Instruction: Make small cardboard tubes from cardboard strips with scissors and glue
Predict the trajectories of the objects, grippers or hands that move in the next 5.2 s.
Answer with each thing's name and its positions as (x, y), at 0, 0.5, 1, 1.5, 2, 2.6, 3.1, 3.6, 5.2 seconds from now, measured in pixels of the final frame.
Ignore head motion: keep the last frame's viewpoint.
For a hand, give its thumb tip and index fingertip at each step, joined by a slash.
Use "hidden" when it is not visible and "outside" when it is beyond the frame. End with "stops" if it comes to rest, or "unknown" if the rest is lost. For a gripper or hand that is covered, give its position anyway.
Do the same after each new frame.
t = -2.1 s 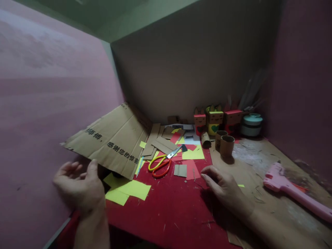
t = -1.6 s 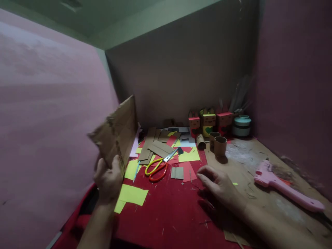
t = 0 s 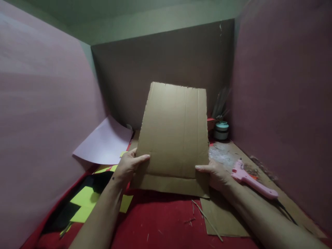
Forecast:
large brown cardboard sheet: (174, 138) (172, 138) (189, 124) (190, 126) (191, 128) (171, 138) (176, 112) (166, 141) (193, 108)
left hand: (151, 156)/(150, 150) (146, 156)/(146, 150) (144, 154)/(143, 159) (168, 177)/(168, 174) (152, 163)/(150, 161) (120, 150)/(119, 147) (138, 151)/(140, 148) (144, 164)/(146, 158) unknown
right hand: (198, 169)/(191, 156) (196, 169)/(191, 158) (197, 161)/(197, 157) (197, 161)/(194, 154) (214, 149)/(210, 141) (228, 143)/(224, 136) (206, 151)/(205, 144) (222, 145)/(208, 146) (207, 140)/(213, 137)

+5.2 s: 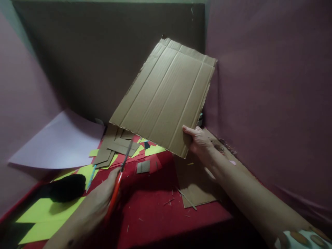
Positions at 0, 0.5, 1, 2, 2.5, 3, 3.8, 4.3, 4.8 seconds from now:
large brown cardboard sheet: (167, 97) (161, 98) (160, 103) (163, 102) (163, 100) (163, 100) (160, 102) stops
scissors with red and yellow handles: hidden (145, 180) (151, 174) (152, 176) (153, 177) stops
right hand: (181, 127)/(187, 124) (177, 126)/(182, 125) (176, 129)/(179, 126) (179, 129)/(182, 126) (179, 129)/(182, 127) (179, 129)/(183, 128) (178, 131)/(181, 128) (177, 131)/(180, 129) (176, 132)/(178, 130)

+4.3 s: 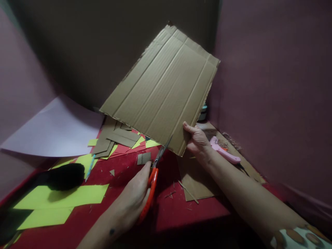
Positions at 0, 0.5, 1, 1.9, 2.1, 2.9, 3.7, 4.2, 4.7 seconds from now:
large brown cardboard sheet: (164, 90) (163, 90) (163, 92) (148, 96) (148, 97) (144, 95) (147, 87) (148, 83) (146, 87)
scissors with red and yellow handles: (155, 172) (154, 172) (155, 172) (152, 174) (152, 174) (155, 175) (156, 177) (153, 181) (156, 176)
left hand: (154, 162)/(161, 176) (156, 167)/(156, 179) (150, 179)/(151, 167) (146, 174)/(149, 182) (144, 180)/(148, 183) (148, 181)/(151, 184) (158, 167)/(162, 183) (163, 172)/(163, 187) (159, 168)/(164, 175)
right hand: (181, 123)/(184, 121) (180, 124)/(182, 122) (179, 124)/(183, 121) (172, 128)/(175, 122) (172, 130)/(174, 123) (173, 132)/(174, 125) (172, 131)/(172, 121) (169, 133)/(170, 122) (169, 137)/(169, 128)

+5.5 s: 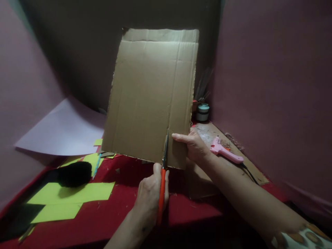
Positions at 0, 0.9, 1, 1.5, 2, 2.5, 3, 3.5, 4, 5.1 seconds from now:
large brown cardboard sheet: (152, 97) (151, 96) (150, 100) (151, 100) (151, 106) (151, 103) (151, 106) (148, 104) (148, 108) (151, 121)
scissors with red and yellow handles: (163, 173) (161, 171) (161, 171) (162, 169) (165, 174) (164, 167) (164, 168) (162, 170) (163, 166) (164, 164)
left hand: (166, 173)/(164, 176) (166, 179)/(164, 176) (166, 176)/(165, 174) (165, 170)/(161, 174) (168, 181)/(165, 177) (167, 175)/(165, 171) (166, 169)/(162, 172) (169, 174)/(167, 175) (168, 168)/(163, 173) (169, 166)/(164, 171)
right hand: (173, 132)/(172, 121) (171, 129)/(170, 123) (171, 131)/(170, 124) (171, 131)/(171, 124) (175, 119)/(175, 116) (174, 120)/(174, 118) (174, 121)/(173, 118) stops

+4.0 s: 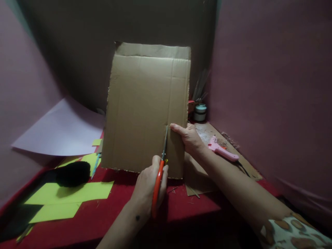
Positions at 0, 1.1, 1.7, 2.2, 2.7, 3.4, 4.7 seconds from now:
large brown cardboard sheet: (147, 109) (150, 121) (148, 126) (150, 125) (147, 126) (146, 126) (147, 129)
scissors with red and yellow handles: (162, 164) (162, 162) (162, 162) (162, 159) (162, 159) (162, 156) (161, 153)
left hand: (166, 166)/(161, 171) (167, 165)/(162, 169) (167, 171)/(165, 171) (167, 160)/(162, 166) (167, 170)/(165, 169) (167, 156)/(162, 162) (169, 163)/(166, 162)
right hand: (171, 125)/(170, 123) (172, 123)/(172, 122) (171, 121)/(170, 119) (171, 122)/(171, 119) (170, 120)/(169, 119) (169, 121)/(169, 120) (172, 114)/(172, 114)

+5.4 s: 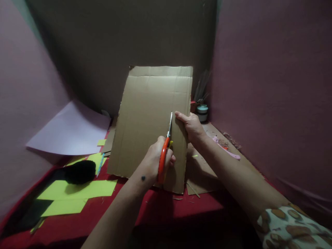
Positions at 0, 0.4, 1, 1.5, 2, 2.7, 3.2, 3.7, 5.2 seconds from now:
large brown cardboard sheet: (153, 126) (152, 123) (149, 127) (151, 134) (152, 132) (155, 133) (159, 130) (155, 134) (153, 141)
scissors with red and yellow handles: (167, 144) (168, 145) (166, 147) (168, 146) (167, 150) (169, 141) (171, 140) stops
left hand: (169, 155)/(171, 150) (172, 147)/(168, 150) (171, 155)/(169, 157) (173, 152)/(170, 154) (175, 158)/(173, 161) (177, 148)/(176, 152) (181, 148)/(178, 148) (183, 145)/(181, 139) (174, 147)/(180, 149)
right hand: (175, 112)/(176, 113) (177, 111)/(177, 112) (179, 103)/(178, 106) (178, 108)/(178, 111) (179, 108)/(179, 109) (180, 108)/(180, 109) (184, 107)/(183, 107) (181, 110)/(181, 114) (178, 116)/(177, 118)

